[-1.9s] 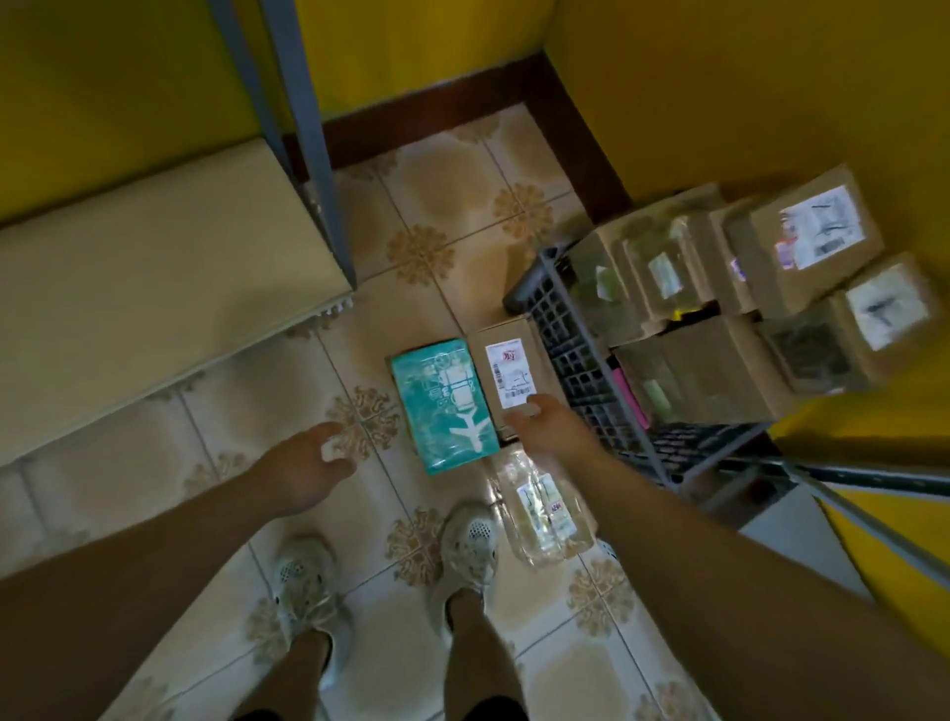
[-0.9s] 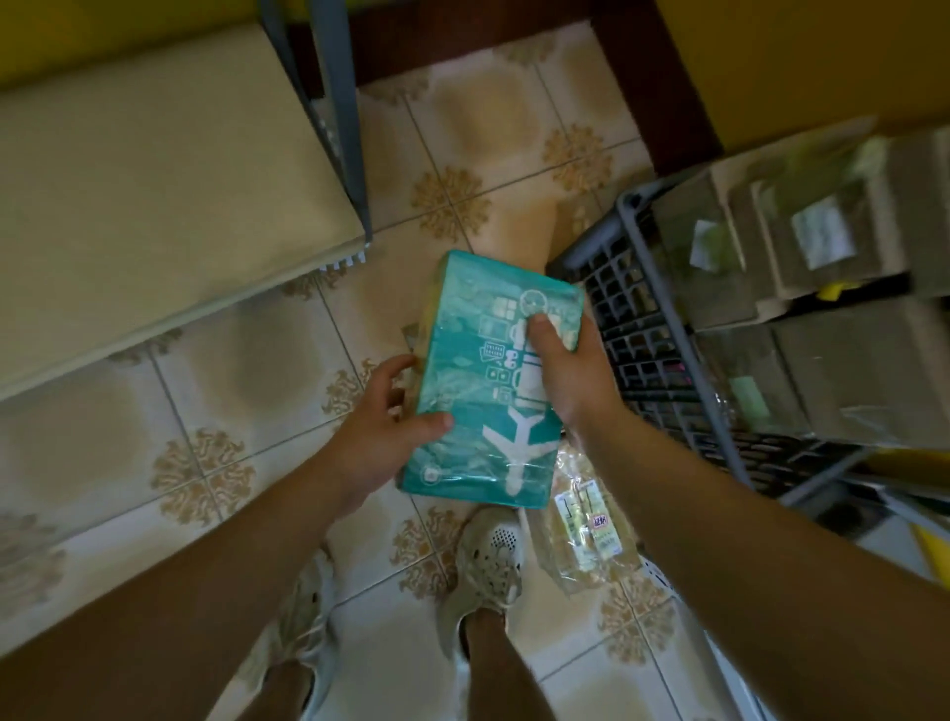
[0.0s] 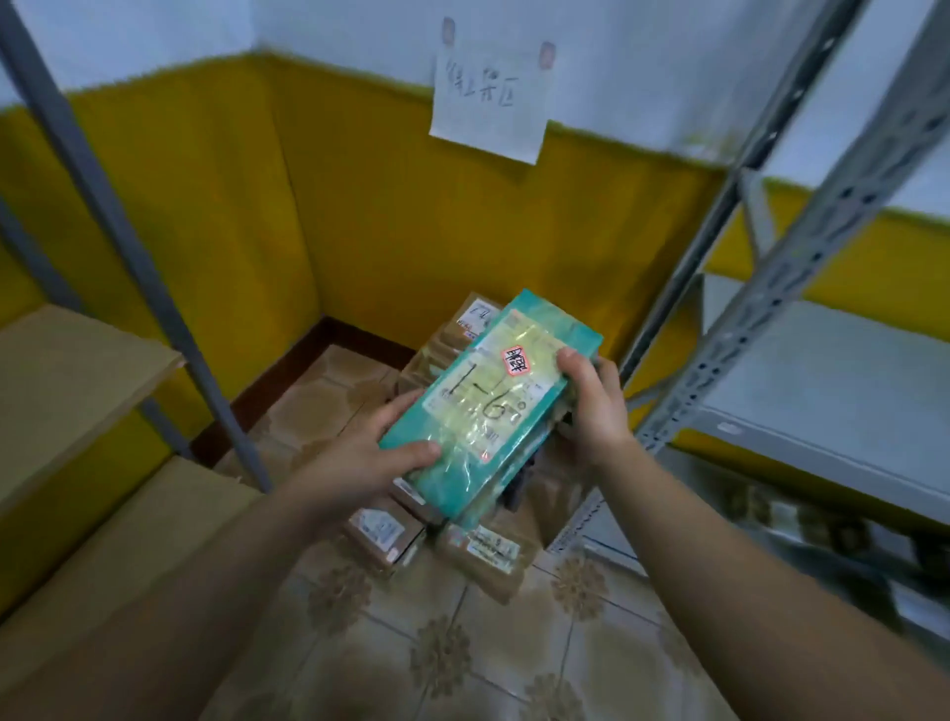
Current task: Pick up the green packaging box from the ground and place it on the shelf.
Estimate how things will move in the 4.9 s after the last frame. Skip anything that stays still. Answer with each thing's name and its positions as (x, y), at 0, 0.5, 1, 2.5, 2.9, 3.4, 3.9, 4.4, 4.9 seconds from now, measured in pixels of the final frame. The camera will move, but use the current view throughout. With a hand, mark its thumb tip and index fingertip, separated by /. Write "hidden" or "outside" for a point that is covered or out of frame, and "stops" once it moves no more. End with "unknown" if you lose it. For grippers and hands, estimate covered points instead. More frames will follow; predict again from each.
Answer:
green box with airplane print: (490, 406) outside outside (839, 604) (774, 570) stops
left hand: (453, 452)/(436, 398) (915, 621)/(933, 517) outside (853, 627)/(826, 564) (767, 582)/(781, 545) (808, 595)/(798, 546) (822, 547)/(802, 516) (785, 529)/(777, 497) (777, 529)/(779, 497)
right hand: (552, 348)/(572, 356) outside outside (931, 630)/(926, 619) (815, 632)/(824, 612) (811, 633)/(827, 610) (812, 631)/(821, 613) (809, 632)/(817, 631) (808, 632)/(825, 621)

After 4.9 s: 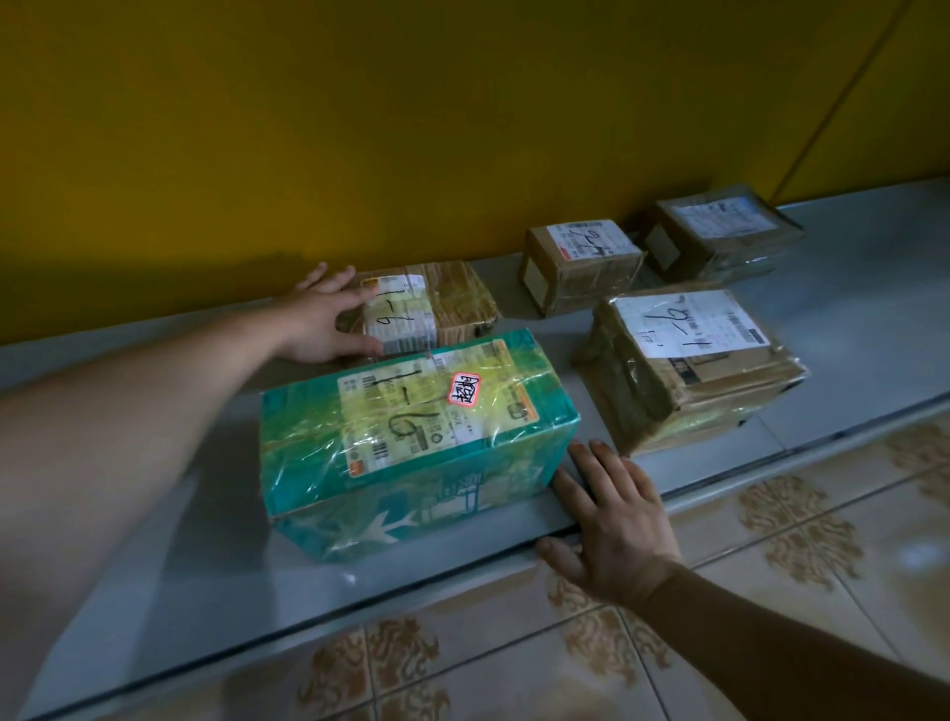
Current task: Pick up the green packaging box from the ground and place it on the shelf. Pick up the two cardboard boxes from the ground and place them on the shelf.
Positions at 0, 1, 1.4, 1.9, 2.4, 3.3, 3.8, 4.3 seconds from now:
green box with airplane print: (416, 440) (435, 443) (436, 442) (435, 460) stops
left hand: (385, 347)/(380, 280) (488, 482)/(461, 335) (473, 474)/(468, 333) unknown
right hand: (537, 522)/(562, 465) (535, 532)/(548, 454) (571, 567)/(587, 476) unknown

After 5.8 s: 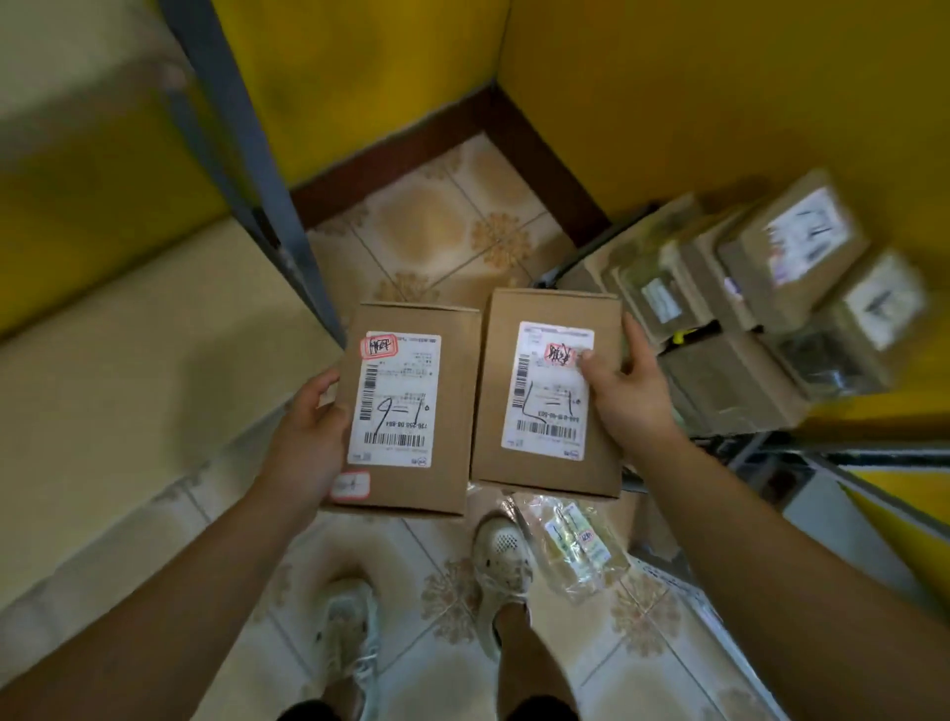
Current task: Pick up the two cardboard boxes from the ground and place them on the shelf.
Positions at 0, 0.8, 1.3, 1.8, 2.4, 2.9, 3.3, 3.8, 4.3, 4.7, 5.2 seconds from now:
flat cardboard box marked 1-6: (404, 407) hidden hidden hidden hidden hidden hidden hidden outside outside outside
flat cardboard box marked 1-7: (548, 392) hidden hidden hidden hidden hidden hidden hidden outside outside outside

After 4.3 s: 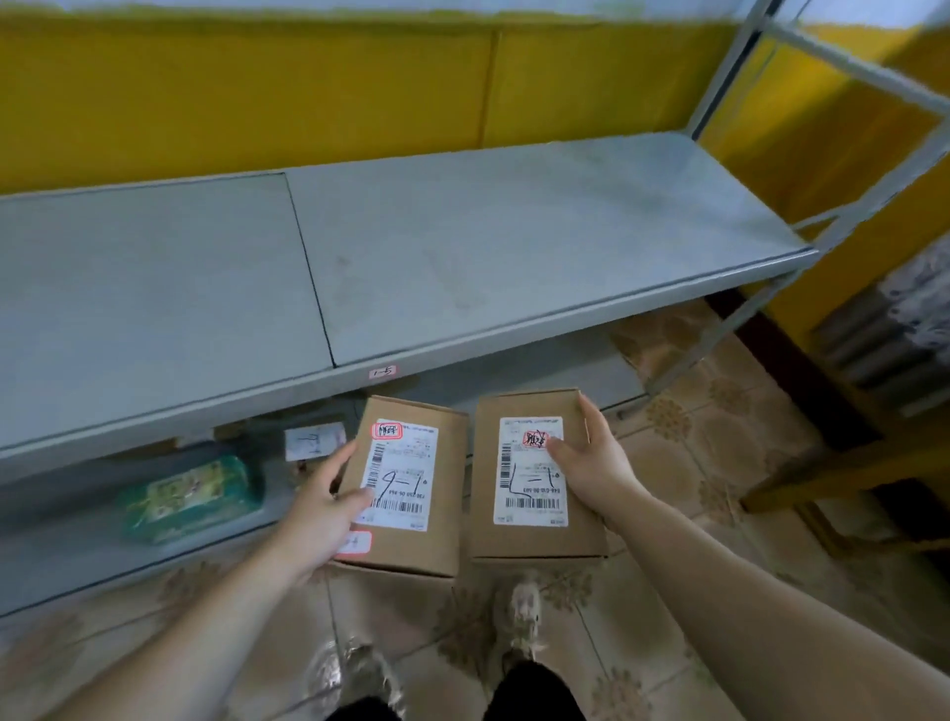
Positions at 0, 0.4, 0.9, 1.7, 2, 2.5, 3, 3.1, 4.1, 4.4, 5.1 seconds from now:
flat cardboard box marked 1-6: (402, 485) (395, 481) (337, 450) (330, 446) (330, 447) (329, 447) (329, 446) (328, 447) (321, 443) (280, 481) (85, 554)
flat cardboard box marked 1-7: (536, 476) (482, 449) (430, 429) (414, 432) (414, 436) (417, 429) (417, 430) (417, 430) (426, 425) stops
left hand: (368, 495)/(362, 439) (377, 489)/(357, 456) (327, 459)/(310, 436) (350, 430)/(320, 415) (346, 433)/(320, 416) (345, 433)/(320, 415) (346, 433)/(320, 415) (346, 432)/(320, 415) (313, 459)/(284, 436) (263, 499)/(244, 474) (35, 579)/outside
right hand: (550, 436)/(580, 390) (487, 418)/(499, 388) (441, 420)/(451, 397) (423, 433)/(430, 410) (420, 457)/(404, 425) (403, 445)/(408, 416) (400, 442)/(411, 414) (400, 441)/(413, 413) (338, 431)/(343, 402) (296, 442)/(313, 405) (123, 537)/(137, 502)

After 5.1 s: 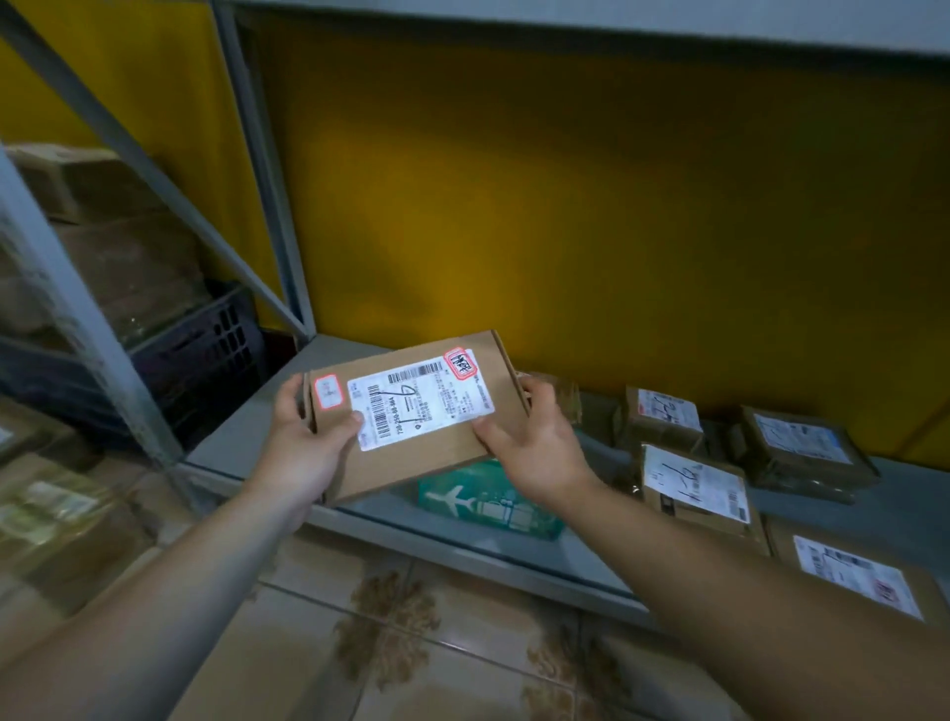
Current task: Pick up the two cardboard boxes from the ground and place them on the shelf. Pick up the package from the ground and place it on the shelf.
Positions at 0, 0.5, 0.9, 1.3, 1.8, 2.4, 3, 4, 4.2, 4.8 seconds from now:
flat cardboard box marked 1-6: (416, 412) (335, 416) (346, 442) (357, 433) (359, 420) (387, 374) (392, 368) (377, 353) stops
left hand: (355, 405)/(303, 365) (284, 421)/(233, 412) (301, 443)/(279, 433) (364, 467)/(335, 428) (368, 451)/(349, 423) (392, 397)/(389, 373) (390, 388)/(391, 366) (336, 416)/(334, 382) (273, 400)/(279, 359) unknown
right hand: (474, 413)/(506, 383) (438, 437)/(458, 400) (436, 441)/(457, 398) (437, 440)/(458, 398) (436, 439)/(457, 398) (436, 434)/(458, 397) (435, 438)/(459, 398) (426, 435)/(456, 397) (359, 409)/(403, 381) unknown

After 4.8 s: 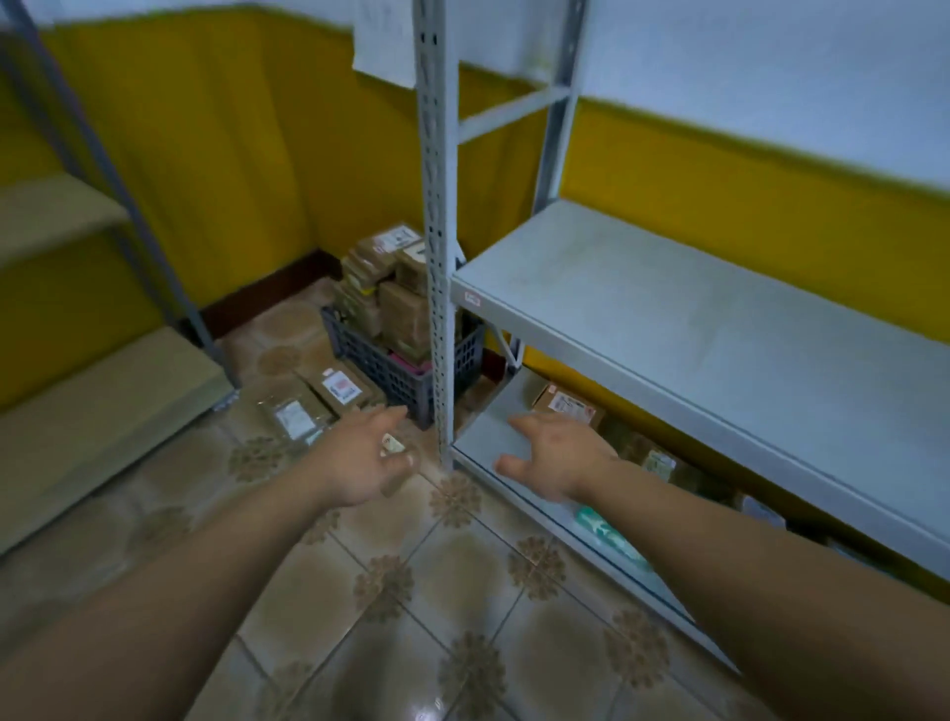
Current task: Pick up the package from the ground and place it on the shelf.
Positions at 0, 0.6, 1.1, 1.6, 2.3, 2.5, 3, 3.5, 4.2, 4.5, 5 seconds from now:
brown package wrapped in clear tape: (292, 418) (292, 418) (292, 418) (292, 418) (292, 418) (292, 418) (291, 413) (259, 402) (136, 231) (141, 194) (320, 421)
left hand: (419, 450)/(406, 400) (17, 455)/(23, 392) (134, 355)/(132, 323) (117, 335)/(117, 326) (227, 410)/(217, 411) (260, 425)/(246, 427) (285, 426)/(276, 426) (246, 413)/(244, 408) (93, 247)/(95, 211) (96, 195)/(94, 139) (202, 349)/(269, 210)
right hand: (491, 454)/(511, 408) (178, 383)/(233, 324) (216, 268)/(253, 258) (211, 260)/(240, 256) (273, 360)/(286, 359) (290, 387)/(296, 388) (286, 389)/(295, 379) (263, 386)/(273, 368) (149, 232)/(203, 209) (166, 200)/(220, 163) (301, 465)/(560, 474)

